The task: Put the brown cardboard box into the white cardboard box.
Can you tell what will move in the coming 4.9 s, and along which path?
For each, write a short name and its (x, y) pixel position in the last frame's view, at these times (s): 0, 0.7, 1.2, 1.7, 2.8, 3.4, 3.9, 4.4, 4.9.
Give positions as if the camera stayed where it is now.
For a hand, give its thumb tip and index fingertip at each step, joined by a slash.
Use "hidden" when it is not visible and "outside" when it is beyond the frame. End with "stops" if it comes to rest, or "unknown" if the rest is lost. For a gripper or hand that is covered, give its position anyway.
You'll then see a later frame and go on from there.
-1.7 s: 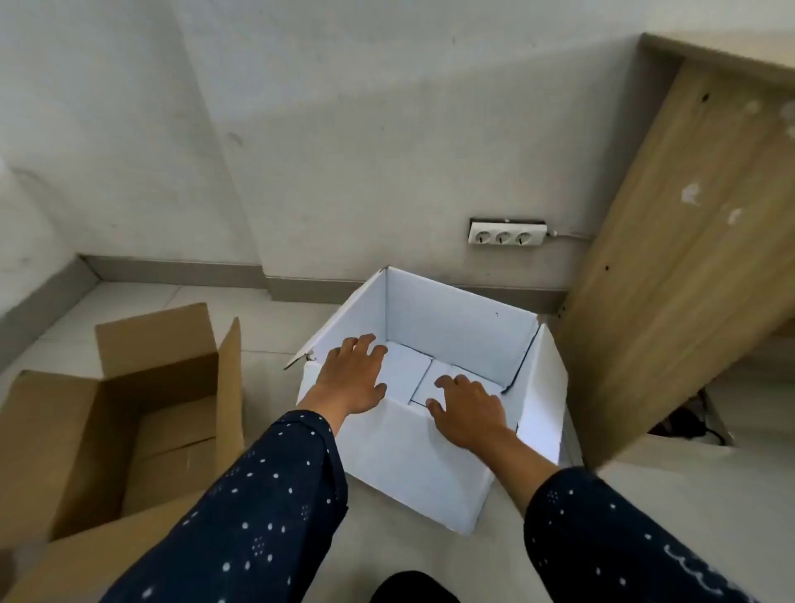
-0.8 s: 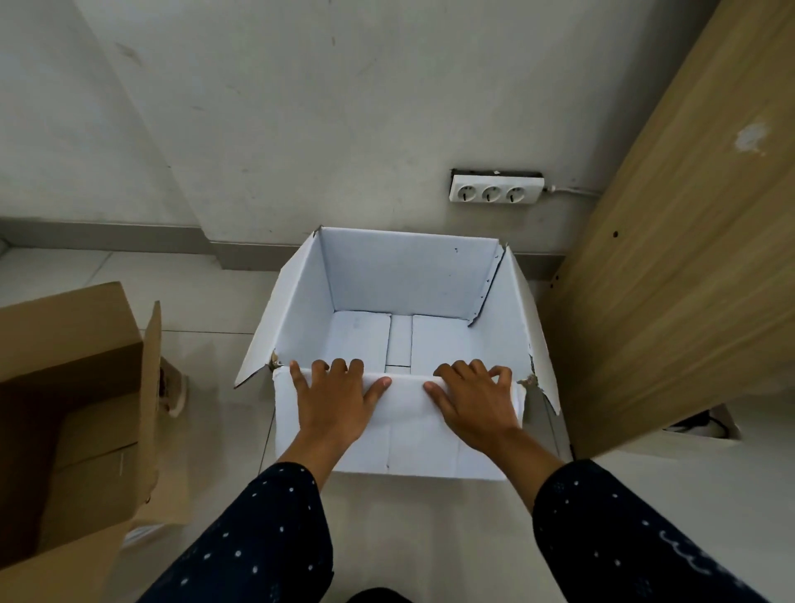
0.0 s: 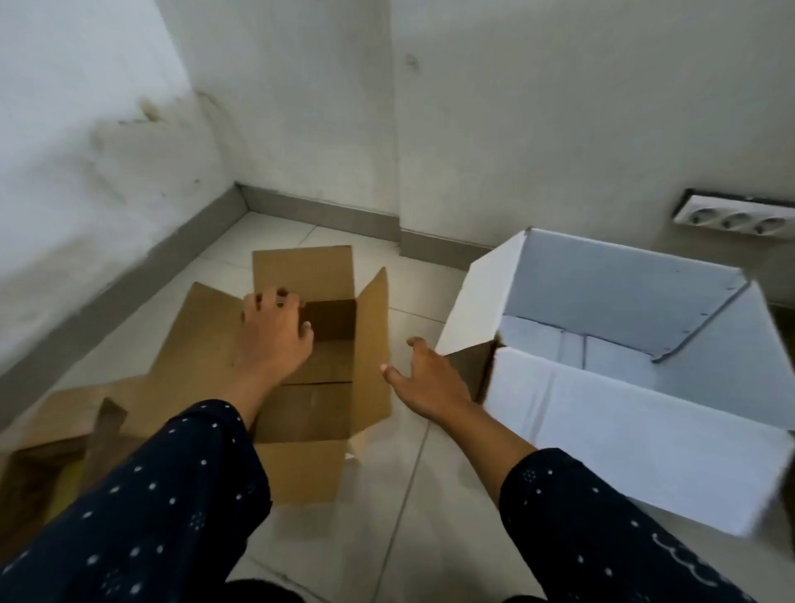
plain brown cardboard box: (298, 373) (310, 357) (313, 325) (341, 304) (349, 302) stops
small cardboard box with yellow print inside: (56, 466) (56, 466) (56, 466) (56, 466) (35, 521) (120, 357) (133, 327) (160, 300) (158, 288)
left hand: (298, 327)/(287, 305) (231, 351)/(192, 316) (204, 345)/(176, 346) (248, 336)/(235, 333) outside (58, 408)/(47, 417) (80, 368)/(65, 363) (134, 330)/(107, 330) (185, 271)/(180, 247)
right hand: (378, 368)/(403, 343) (379, 317)/(379, 293) (374, 366)/(406, 346) (412, 318)/(433, 297) (92, 458)/(118, 431) (171, 348)/(188, 309) (168, 327)/(183, 321) (171, 303)/(209, 280) (225, 258)/(231, 228)

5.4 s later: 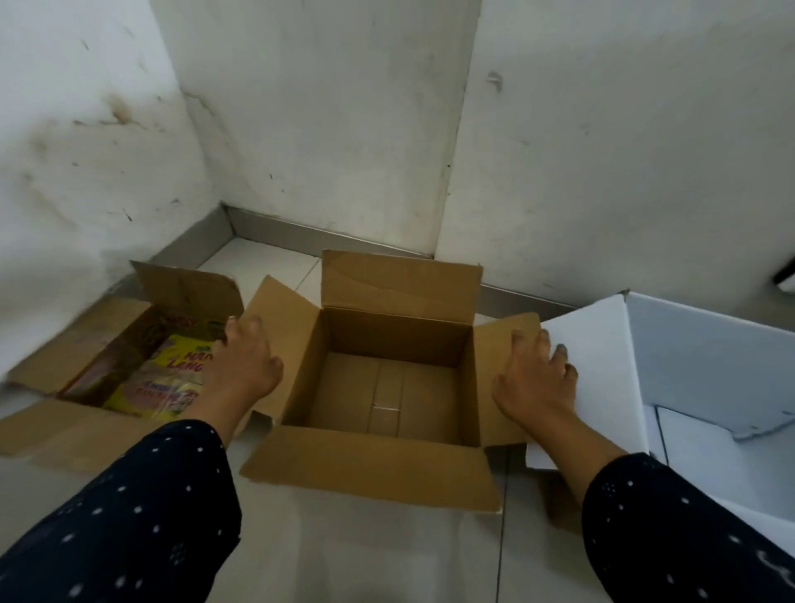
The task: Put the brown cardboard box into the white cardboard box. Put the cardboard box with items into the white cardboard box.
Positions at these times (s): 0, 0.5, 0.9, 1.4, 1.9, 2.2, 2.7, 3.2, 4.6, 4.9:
plain brown cardboard box: (388, 379) (391, 380) (400, 336) (564, 264) outside outside (760, 437) (720, 419) stops
small cardboard box with yellow print inside: (143, 373) (143, 373) (143, 373) (143, 373) (143, 373) (143, 373) (143, 373) (143, 373) (155, 379) (199, 378)
left hand: (279, 358)/(254, 319) (280, 359)/(280, 344) (274, 287)/(269, 282) (433, 146)/(402, 152) outside outside (708, 394)/(687, 391) (667, 398)/(637, 354) (128, 411)/(101, 388) (139, 410)/(80, 393)
right hand: (501, 378)/(524, 333) (501, 372)/(515, 338) (549, 333)/(560, 317) outside outside outside outside outside (271, 383)/(307, 351) (319, 364)/(341, 340)

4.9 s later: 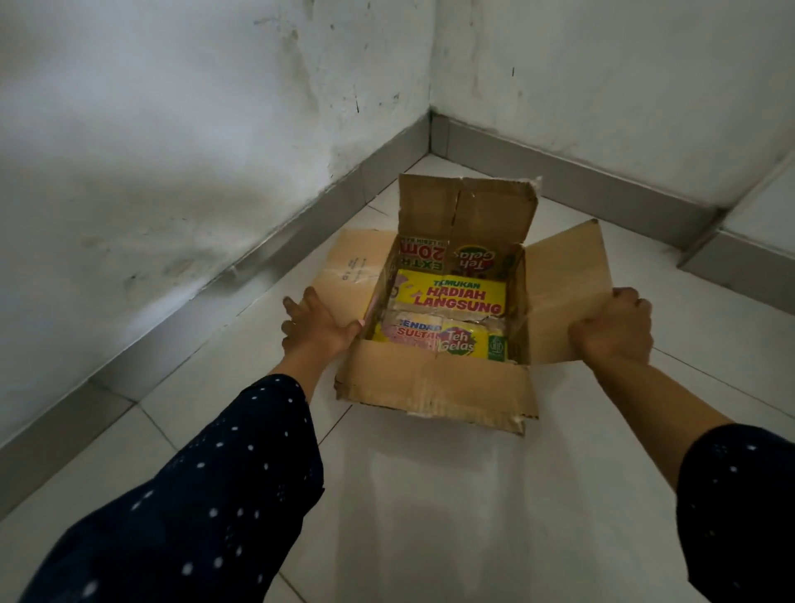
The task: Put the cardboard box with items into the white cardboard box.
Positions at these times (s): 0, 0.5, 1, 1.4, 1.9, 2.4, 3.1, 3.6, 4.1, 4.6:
small cardboard box with yellow print inside: (445, 308) (539, 318) hidden hidden hidden hidden hidden hidden hidden hidden
left hand: (362, 326)/(309, 293) (368, 276)/(357, 277) (671, 209)/(635, 209) unknown
right hand: (583, 326)/(617, 301) (624, 308)/(637, 303) outside unknown

